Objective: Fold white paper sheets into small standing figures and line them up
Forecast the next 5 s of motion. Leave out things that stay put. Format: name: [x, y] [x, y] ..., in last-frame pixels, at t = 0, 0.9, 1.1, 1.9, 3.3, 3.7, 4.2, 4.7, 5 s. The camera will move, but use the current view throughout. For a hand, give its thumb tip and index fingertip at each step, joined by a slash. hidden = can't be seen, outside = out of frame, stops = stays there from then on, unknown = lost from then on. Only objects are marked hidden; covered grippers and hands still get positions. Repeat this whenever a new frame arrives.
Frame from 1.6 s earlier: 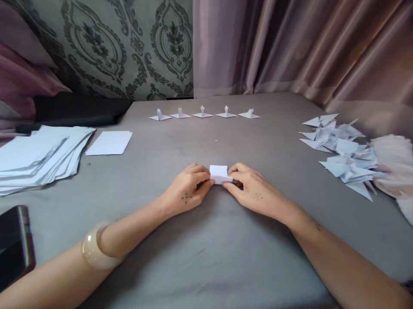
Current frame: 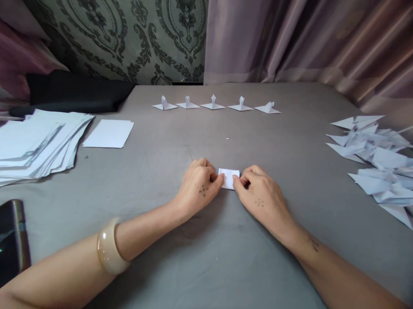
small white origami paper: [229, 179] [229, 180] [231, 179] [231, 182] [232, 175] [230, 186] [222, 175] [220, 173] [216, 172]
left hand: [221, 175]/[214, 187] [224, 177]/[225, 180] [226, 181]/[226, 184] [219, 186]/[227, 180] [223, 173]/[225, 178] [231, 184]/[229, 179] [230, 182]/[228, 177] [233, 189]/[228, 187] [228, 181]/[222, 181]
right hand: [237, 178]/[246, 191] [238, 178]/[243, 189] [237, 177]/[242, 186] [226, 186]/[232, 182] [236, 185]/[230, 176] [229, 191]/[230, 196] [231, 185]/[231, 186] [229, 184]/[227, 190] [228, 185]/[228, 188]

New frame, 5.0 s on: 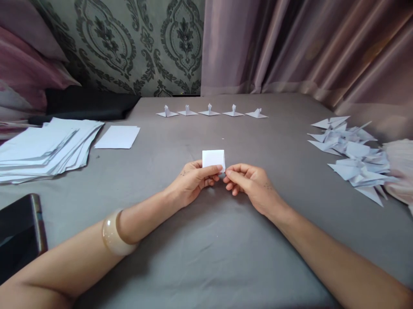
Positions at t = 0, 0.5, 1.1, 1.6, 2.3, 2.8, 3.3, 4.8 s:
left hand: [224, 168]/[219, 170] [225, 172]/[221, 172] [228, 175]/[221, 175] [225, 175]/[220, 173] [227, 176]/[222, 174] stops
right hand: [224, 171]/[224, 175] [225, 177]/[225, 178] [228, 180]/[225, 181] [227, 176]/[224, 177] [230, 181]/[228, 185] [229, 179]/[227, 181] stops

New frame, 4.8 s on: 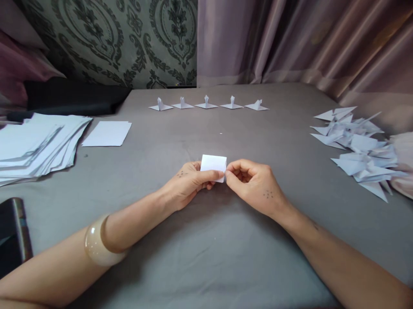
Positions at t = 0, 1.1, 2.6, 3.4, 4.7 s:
small white origami paper: [213, 167] [213, 168] [212, 176] [212, 176] [215, 173]
left hand: [226, 176]/[221, 174] [225, 177]/[221, 175] [225, 171]/[220, 172] [225, 173]/[220, 177] [217, 165]/[219, 162]
right hand: [227, 175]/[227, 177] [230, 174]/[227, 177] [229, 178]/[228, 182] [228, 178]/[227, 180] outside

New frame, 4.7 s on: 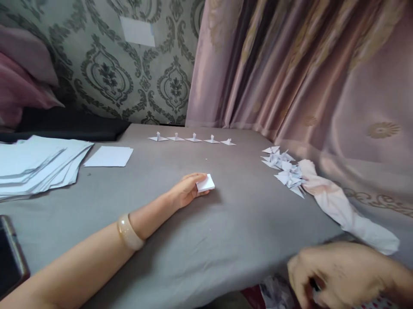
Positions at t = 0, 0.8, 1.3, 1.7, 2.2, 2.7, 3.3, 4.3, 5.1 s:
small white origami paper: [206, 183] [199, 177] [202, 172] [205, 166] [201, 171] [200, 177] stops
left hand: [207, 177]/[208, 175] [198, 177]/[204, 169] [200, 172]/[195, 165] [202, 163]/[200, 168] [200, 169]/[195, 167] [193, 179]/[199, 177] [194, 178]/[194, 181] [195, 176]/[192, 182] [195, 177]/[190, 179]
right hand: [314, 292]/[307, 303] [206, 180]/[199, 175] [208, 170]/[207, 168] [210, 166]/[209, 171] [212, 178]/[208, 168] [207, 179]/[204, 181] [206, 178]/[205, 181] [206, 176]/[208, 179] [206, 177]/[210, 178]

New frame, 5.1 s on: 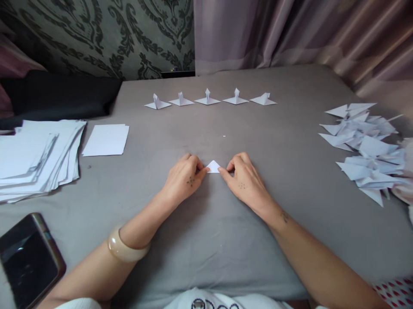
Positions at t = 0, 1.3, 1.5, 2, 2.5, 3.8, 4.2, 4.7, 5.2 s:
small white origami paper: [214, 167] [209, 167] [209, 167] [213, 168] [204, 153] [197, 155] [201, 157] [201, 156] [204, 165]
left hand: [206, 169]/[201, 171] [200, 169]/[199, 171] [199, 170]/[200, 170] [199, 170]/[202, 170] [198, 162]/[201, 162] [203, 164]/[195, 148] [206, 169]/[199, 150] [204, 166]/[199, 149] [213, 180]/[208, 153]
right hand: [222, 169]/[228, 171] [206, 171]/[214, 164] [209, 172]/[214, 163] [230, 175]/[230, 169] [215, 159]/[213, 153] [198, 169]/[199, 150] [211, 154]/[209, 153] [210, 156]/[213, 150] [209, 160]/[210, 149]

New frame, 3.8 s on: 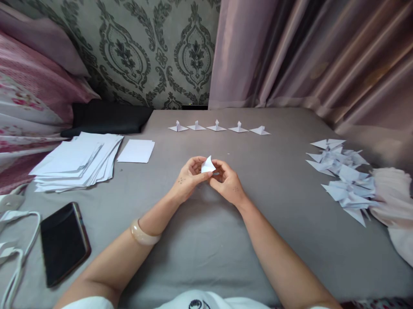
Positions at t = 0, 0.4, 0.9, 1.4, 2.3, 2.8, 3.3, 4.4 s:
small white origami paper: [208, 167] [211, 168] [211, 167] [213, 174] [209, 172] [213, 176] [208, 174] [210, 171]
left hand: [212, 173]/[206, 161] [215, 176]/[210, 163] [214, 174]/[210, 162] [219, 185]/[216, 166] [207, 166]/[207, 170] [210, 172]/[206, 168] [203, 169]/[199, 165] [215, 188]/[213, 181]
right hand: [208, 176]/[210, 163] [219, 166]/[217, 166] [218, 167]/[220, 163] [216, 171]/[217, 163] [215, 171]/[215, 169] [223, 169]/[224, 160] [217, 179]/[214, 180] [220, 186]/[215, 182]

